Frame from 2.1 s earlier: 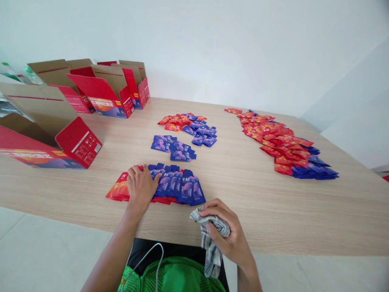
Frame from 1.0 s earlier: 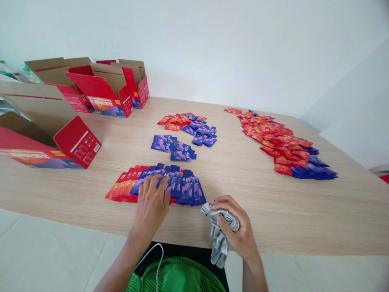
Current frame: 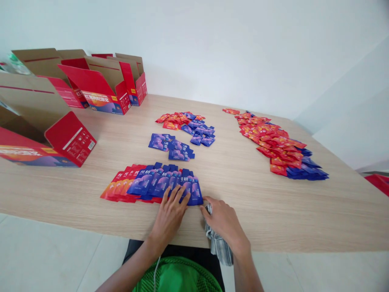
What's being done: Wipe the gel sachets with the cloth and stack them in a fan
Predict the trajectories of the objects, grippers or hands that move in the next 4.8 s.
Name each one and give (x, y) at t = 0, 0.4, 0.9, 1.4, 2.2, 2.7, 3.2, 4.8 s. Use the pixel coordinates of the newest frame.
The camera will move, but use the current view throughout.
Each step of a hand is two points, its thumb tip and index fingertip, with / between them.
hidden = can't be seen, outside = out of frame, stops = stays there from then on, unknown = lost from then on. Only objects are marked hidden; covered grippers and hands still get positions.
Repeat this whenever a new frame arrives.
grey striped cloth: (219, 241) (218, 243) (220, 240) (218, 236) (219, 237) (219, 238) (219, 237) (221, 191)
left hand: (186, 203)/(190, 194) (182, 203)/(189, 195) (184, 206)/(193, 198) (184, 207)/(193, 199) (144, 181)/(144, 172) (146, 188)/(148, 181) (149, 189)/(153, 182) (172, 219)/(183, 223)
right hand: (202, 205)/(201, 199) (201, 207)/(199, 203) (201, 205)/(199, 198) (200, 203)/(198, 192) (201, 203)/(198, 194) (201, 202)/(198, 195) (201, 203)/(199, 195) (210, 168)/(206, 168)

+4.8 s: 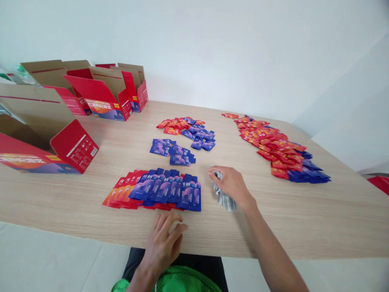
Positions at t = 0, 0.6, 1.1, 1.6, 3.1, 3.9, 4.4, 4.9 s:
grey striped cloth: (224, 196) (205, 166) (184, 145) (188, 145) (211, 234) stops
red gel sachet: (172, 131) (172, 131) (170, 130) (171, 131) (194, 222) (195, 215) stops
left hand: (175, 226)/(186, 229) (180, 237)/(185, 243) unknown
right hand: (212, 173)/(208, 173) (191, 154)/(193, 149) (175, 138)/(177, 133) (178, 137)/(180, 132) (211, 212)/(208, 209) (202, 216)/(200, 219) (204, 211)/(202, 215) (204, 209)/(202, 213)

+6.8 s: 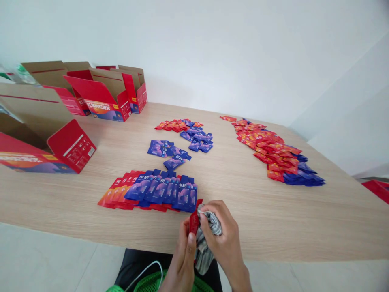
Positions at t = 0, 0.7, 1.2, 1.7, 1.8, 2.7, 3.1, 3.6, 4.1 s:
grey striped cloth: (205, 237) (194, 247) (195, 246) (200, 257) (202, 259) (194, 205) (186, 193) (187, 195) (187, 198)
red gel sachet: (194, 221) (189, 215) (185, 211) (183, 224) (183, 224) (163, 190) (159, 185) stops
right hand: (203, 215)/(199, 217) (186, 228)/(182, 231) (189, 226)/(185, 229) (189, 219)/(183, 227) (192, 223)/(184, 229) (165, 185)/(173, 192) (164, 181)/(174, 183) (164, 184)/(172, 187) (164, 186)/(170, 186)

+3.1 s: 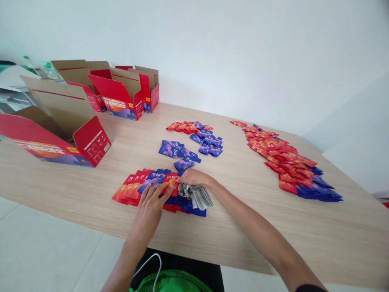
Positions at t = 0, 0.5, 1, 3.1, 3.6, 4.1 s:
grey striped cloth: (196, 195) (197, 198) (197, 200) (199, 142) (212, 149) (239, 250)
red gel sachet: hidden hidden hidden (203, 126) (206, 124) (192, 211)
left hand: (154, 201)/(173, 189) (165, 198)/(170, 190) (163, 196)/(168, 191) unknown
right hand: (174, 182)/(185, 184) (175, 185)/(182, 189) (174, 186)/(180, 187) (192, 136)/(194, 132) (205, 130)/(203, 126) (223, 230)/(208, 226)

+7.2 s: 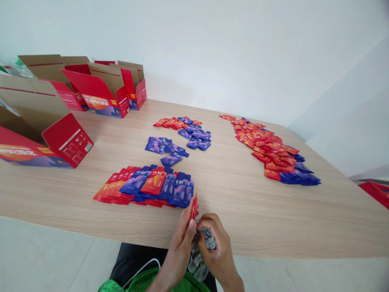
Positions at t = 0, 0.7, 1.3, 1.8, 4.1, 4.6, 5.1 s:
grey striped cloth: (201, 253) (216, 259) (219, 258) (202, 215) (182, 143) (183, 143) (219, 163)
red gel sachet: (194, 211) (191, 218) (193, 216) (181, 189) (178, 185) stops
red gel sachet: hidden hidden hidden hidden (176, 124) (177, 125) (203, 131)
left hand: (193, 221)/(195, 205) (199, 221)/(190, 199) (187, 217)/(184, 196) (178, 207)/(176, 189) unknown
right hand: (203, 230)/(197, 231) (203, 235)/(195, 237) (198, 217)/(201, 225) (187, 188)/(186, 193) (173, 135)/(175, 131) (174, 131)/(176, 127) (214, 139)/(209, 132)

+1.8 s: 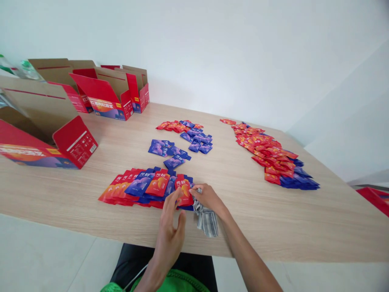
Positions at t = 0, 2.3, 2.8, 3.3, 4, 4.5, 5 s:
grey striped cloth: (205, 217) (184, 146) (185, 146) (221, 166) (234, 251) (206, 225) (212, 231)
red gel sachet: hidden (179, 127) (179, 128) (206, 135) (190, 210) (193, 207) hidden
right hand: (190, 190)/(189, 195) (175, 138)/(177, 134) (176, 134)/(179, 130) (216, 143)/(211, 136) (231, 226)/(220, 219) (210, 214)/(211, 208) (212, 216)/(209, 214)

